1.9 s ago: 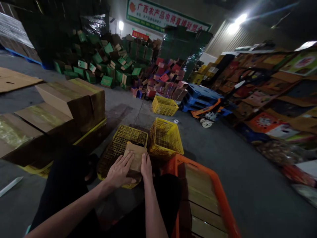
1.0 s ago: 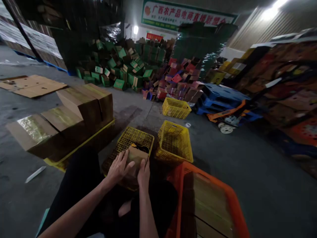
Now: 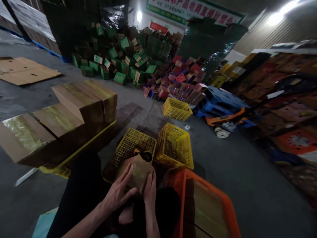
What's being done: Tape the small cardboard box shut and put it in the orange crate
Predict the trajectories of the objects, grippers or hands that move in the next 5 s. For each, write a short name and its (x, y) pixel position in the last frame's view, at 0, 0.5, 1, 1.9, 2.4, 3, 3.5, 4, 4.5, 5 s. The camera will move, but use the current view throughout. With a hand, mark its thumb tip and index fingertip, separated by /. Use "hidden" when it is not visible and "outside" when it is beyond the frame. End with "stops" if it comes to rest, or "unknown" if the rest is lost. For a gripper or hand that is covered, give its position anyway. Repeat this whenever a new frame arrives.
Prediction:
small cardboard box: (137, 174) (134, 173) (136, 171) (139, 181) (132, 180) (129, 177) stops
left hand: (135, 190)/(133, 167) (136, 191)/(132, 165) (138, 191)/(135, 162) (127, 169)/(125, 167) (116, 172)/(114, 164) (118, 179)/(113, 164) (122, 182)/(120, 166) (127, 183)/(123, 167) (128, 185)/(127, 169) (126, 186)/(128, 171)
right hand: (151, 174)/(154, 168) (137, 173)/(137, 162) (135, 168)/(139, 159) (148, 182)/(152, 173) (150, 187)/(154, 180) (144, 185)/(148, 176) (141, 184)/(145, 176) (136, 183)/(141, 174) (136, 183)/(139, 174) (131, 182)/(133, 173)

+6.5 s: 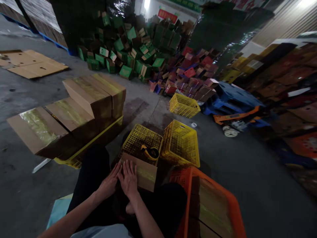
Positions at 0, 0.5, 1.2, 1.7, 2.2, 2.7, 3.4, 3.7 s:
left hand: (116, 180)/(123, 167) (114, 182)/(122, 167) (125, 185)/(129, 168) (132, 183)/(137, 171) (133, 178)/(138, 168) (129, 171)/(130, 160) (123, 165)/(120, 160) (125, 165)/(121, 162)
right hand: (119, 174)/(124, 162) (121, 180)/(125, 167) (137, 184)/(147, 176) (132, 178)/(137, 168) (135, 177)/(140, 166) (145, 180)/(153, 171) (154, 179)/(158, 175) (157, 177)/(153, 175)

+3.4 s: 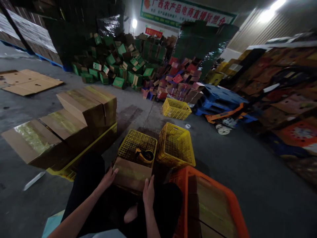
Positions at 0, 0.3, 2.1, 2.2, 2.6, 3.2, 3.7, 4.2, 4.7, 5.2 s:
small cardboard box: (132, 176) (132, 177) (141, 175) (144, 175) (145, 177) (146, 178) (146, 177) stops
left hand: (117, 168)/(114, 164) (118, 168)/(116, 167) (150, 201)/(150, 175) (151, 204)/(152, 177) (152, 200)/(153, 177) (147, 186)/(147, 169) (139, 178)/(141, 164) (144, 189)/(145, 168) (145, 186)/(145, 169) (149, 188)/(149, 170)

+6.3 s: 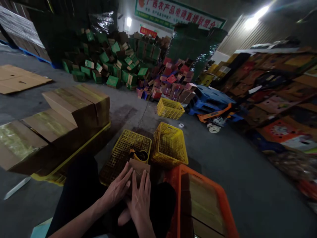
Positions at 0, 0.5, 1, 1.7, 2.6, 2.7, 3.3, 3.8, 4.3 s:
small cardboard box: (138, 177) (138, 177) (139, 180) (125, 175) stops
right hand: (126, 190)/(134, 172) (129, 187)/(137, 171) (134, 187)/(141, 172) (138, 185)/(144, 176) (124, 183)/(129, 173) (123, 183)/(126, 172) (122, 182)/(122, 170) (123, 187)/(121, 178) (122, 183)/(126, 173)

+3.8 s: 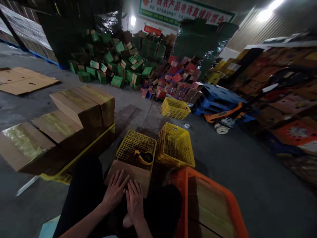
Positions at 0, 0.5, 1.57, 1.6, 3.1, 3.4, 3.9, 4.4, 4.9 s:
left hand: (122, 186)/(129, 176) (124, 182)/(128, 172) (113, 171)/(113, 162) (113, 170)/(113, 162) (130, 183)/(127, 169) (141, 189)/(145, 179) (133, 189)/(137, 176) (122, 182)/(123, 170) (123, 181)/(123, 169)
right hand: (128, 191)/(127, 181) (128, 187)/(131, 176) (118, 179)/(123, 168) (117, 179)/(122, 168) (147, 180)/(150, 174) (147, 181)/(149, 175) (148, 181)/(146, 179) stops

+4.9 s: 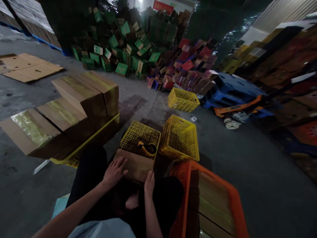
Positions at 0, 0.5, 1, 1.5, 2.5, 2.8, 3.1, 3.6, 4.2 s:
small cardboard box: (133, 167) (133, 168) (134, 168) (132, 168) (132, 168) (129, 163) (134, 166) (138, 167) (143, 166)
left hand: (127, 171)/(128, 160) (125, 171)/(124, 158) (119, 164)/(116, 155) (121, 167)/(122, 159) (118, 163)/(117, 154) (130, 175)/(131, 156) (143, 187)/(145, 166) (147, 187)/(149, 169) (150, 184)/(155, 172)
right hand: (152, 171)/(149, 169) (152, 172)/(148, 169) (149, 172)/(152, 169) (125, 172)/(129, 162) (144, 171)/(151, 165) unknown

